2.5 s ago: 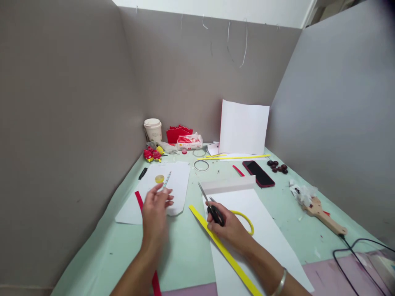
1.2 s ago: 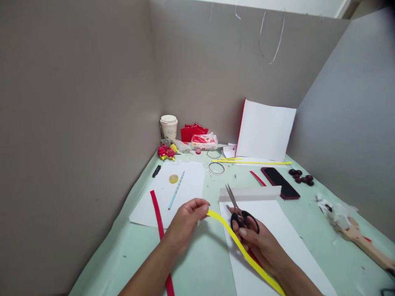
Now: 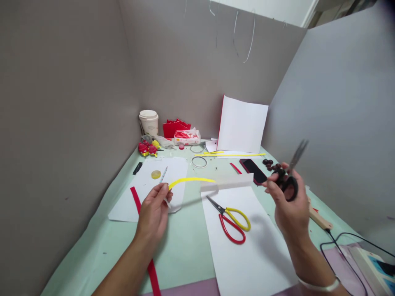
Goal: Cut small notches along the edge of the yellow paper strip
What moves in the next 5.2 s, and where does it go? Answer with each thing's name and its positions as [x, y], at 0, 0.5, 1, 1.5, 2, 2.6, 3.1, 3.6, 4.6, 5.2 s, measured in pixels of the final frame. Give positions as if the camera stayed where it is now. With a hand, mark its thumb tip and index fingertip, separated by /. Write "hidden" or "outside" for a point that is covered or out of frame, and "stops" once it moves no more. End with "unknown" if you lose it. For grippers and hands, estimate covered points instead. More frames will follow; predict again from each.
wide yellow paper strip: [179, 181] [216, 210] [208, 214] [193, 200] [191, 199] [192, 199] [193, 198] [190, 198] [191, 196] [188, 194]
black-handled scissors: [289, 171] [234, 192] [224, 201] [212, 208] [211, 209] [209, 210] [209, 209] [210, 209] [215, 201] [222, 221]
left hand: [169, 185]/[168, 185] [215, 226]/[214, 220] [224, 244]/[226, 244] [204, 210]/[205, 213] [200, 208]/[203, 210] [198, 205]/[202, 206] [205, 211]/[204, 209] [202, 209]/[201, 207] [203, 205]/[204, 204] [202, 205]/[205, 206]
right hand: [268, 180]/[280, 166] [225, 203]/[226, 187] [216, 214]/[216, 193] [209, 221]/[209, 201] [211, 220]/[208, 202] [210, 221]/[206, 205] [210, 221]/[205, 205] [211, 220]/[206, 205] [224, 201]/[213, 195] [227, 235]/[220, 214]

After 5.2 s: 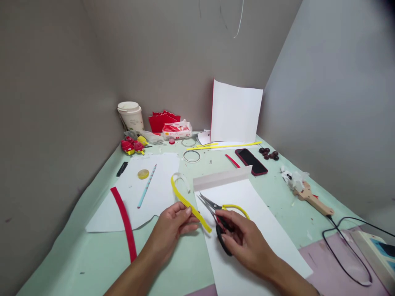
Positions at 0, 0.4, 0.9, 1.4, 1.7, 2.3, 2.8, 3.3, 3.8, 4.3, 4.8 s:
black-handled scissors: [217, 222] [212, 225] [211, 227] [211, 227] [210, 226] [213, 225] [210, 226] [210, 225] [221, 222] [214, 229] [213, 228]
left hand: [194, 206]/[198, 206] [193, 206]/[196, 207] [194, 207]/[196, 206] [193, 206]/[196, 205] [193, 206]/[196, 205] [194, 207]/[197, 207] [196, 210]/[199, 206] [196, 210]/[199, 208] [194, 209]/[197, 207] [189, 207]/[191, 202] [189, 207]/[192, 202]
right hand: [224, 237]/[215, 214] [223, 246]/[214, 222] [222, 247]/[213, 224] [221, 245]/[212, 225] [221, 245]/[211, 226] [224, 245]/[214, 222] [222, 248]/[213, 225] [221, 247]/[212, 224] [227, 235]/[217, 218] [226, 248]/[215, 227] [226, 249]/[215, 228]

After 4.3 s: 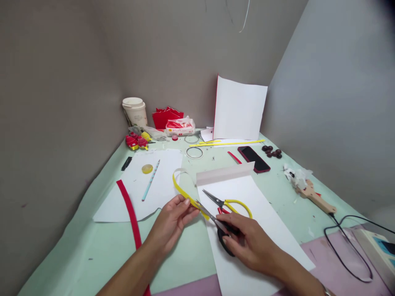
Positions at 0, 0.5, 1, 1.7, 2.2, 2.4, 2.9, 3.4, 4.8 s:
left hand: [192, 201]/[194, 196] [192, 201]/[195, 196] [193, 201]/[195, 195] [199, 206]/[197, 196] [199, 207]/[199, 197] [200, 207]/[199, 197] [199, 207]/[199, 198] [202, 210]/[201, 200] [203, 210]/[202, 201]

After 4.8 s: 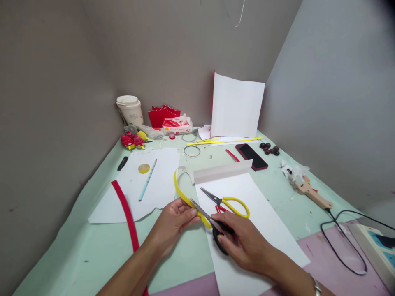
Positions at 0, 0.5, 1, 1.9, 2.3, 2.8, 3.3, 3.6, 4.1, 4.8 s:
left hand: [200, 209]/[199, 200] [198, 206]/[201, 202] [199, 207]/[200, 203] [199, 207]/[201, 202] [200, 207]/[201, 203] [199, 207]/[200, 204] [199, 207]/[200, 204] [195, 201]/[198, 202] [195, 201]/[197, 201] [199, 204]/[199, 205]

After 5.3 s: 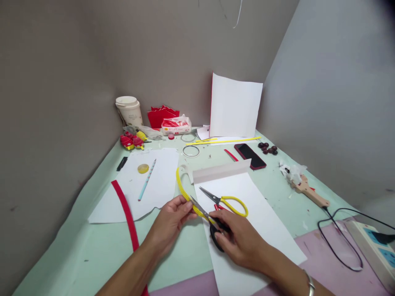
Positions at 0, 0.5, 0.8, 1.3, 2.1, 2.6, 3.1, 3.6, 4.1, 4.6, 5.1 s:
wide yellow paper strip: [181, 187] [180, 187] [179, 186] [182, 188] [182, 190] [181, 194] [184, 196] [181, 198] [188, 200] [189, 200] [189, 203]
black-handled scissors: [208, 217] [207, 218] [207, 218] [208, 217] [210, 215] [225, 203] [211, 222] [220, 206] [214, 216] [203, 229] [200, 234]
left hand: [196, 202]/[198, 199] [196, 204]/[197, 203] [196, 204]/[196, 203] [193, 199]/[195, 199] [195, 202]/[196, 199] [188, 201]/[190, 200] [198, 207]/[201, 205] [191, 202]/[194, 201] [202, 211]/[200, 207] [193, 204]/[197, 199] [190, 202]/[191, 193]
right hand: [218, 236]/[209, 218] [218, 237]/[209, 218] [218, 237]/[209, 218] [218, 236]/[208, 218] [219, 232]/[210, 215] [228, 211]/[221, 201] [222, 239]/[209, 220] [227, 222]/[219, 203] [215, 235]/[211, 212] [211, 248]/[201, 225] [207, 255]/[196, 232]

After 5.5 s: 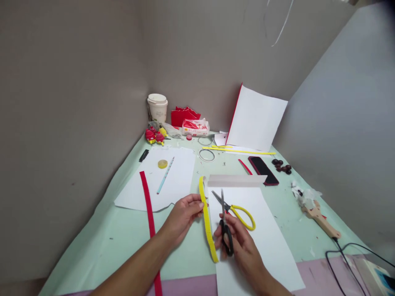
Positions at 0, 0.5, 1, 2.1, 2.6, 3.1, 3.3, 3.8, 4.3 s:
wide yellow paper strip: [205, 207] [202, 216] [214, 218] [217, 202] [176, 176] [183, 167] stops
black-handled scissors: [224, 220] [222, 220] [207, 232] [209, 236] [209, 236] [209, 236] [209, 236] [217, 233] [221, 231]
red and yellow handled scissors: [228, 208] [228, 208] [228, 208] [228, 208] [228, 208] [225, 207] [228, 210] [217, 210] [217, 215]
white sheet with folded edge: [248, 231] [248, 231] [248, 231] [248, 231] [248, 231] [249, 234] [250, 231] [232, 214] [226, 214]
left hand: [207, 205]/[207, 200] [202, 202]/[205, 203] [209, 203]/[206, 211] [202, 235]/[200, 236] [173, 194]/[170, 195] [219, 185]/[222, 179] [212, 178]/[213, 178] [184, 190]/[180, 191] [179, 194]/[176, 197]
right hand: [226, 231]/[220, 217] [225, 237]/[219, 213] [225, 247]/[209, 234] [214, 152]/[211, 154] [198, 158]/[197, 152] [225, 223]/[222, 208] [232, 225]/[230, 209] [234, 219]/[227, 214] [232, 234]/[227, 216]

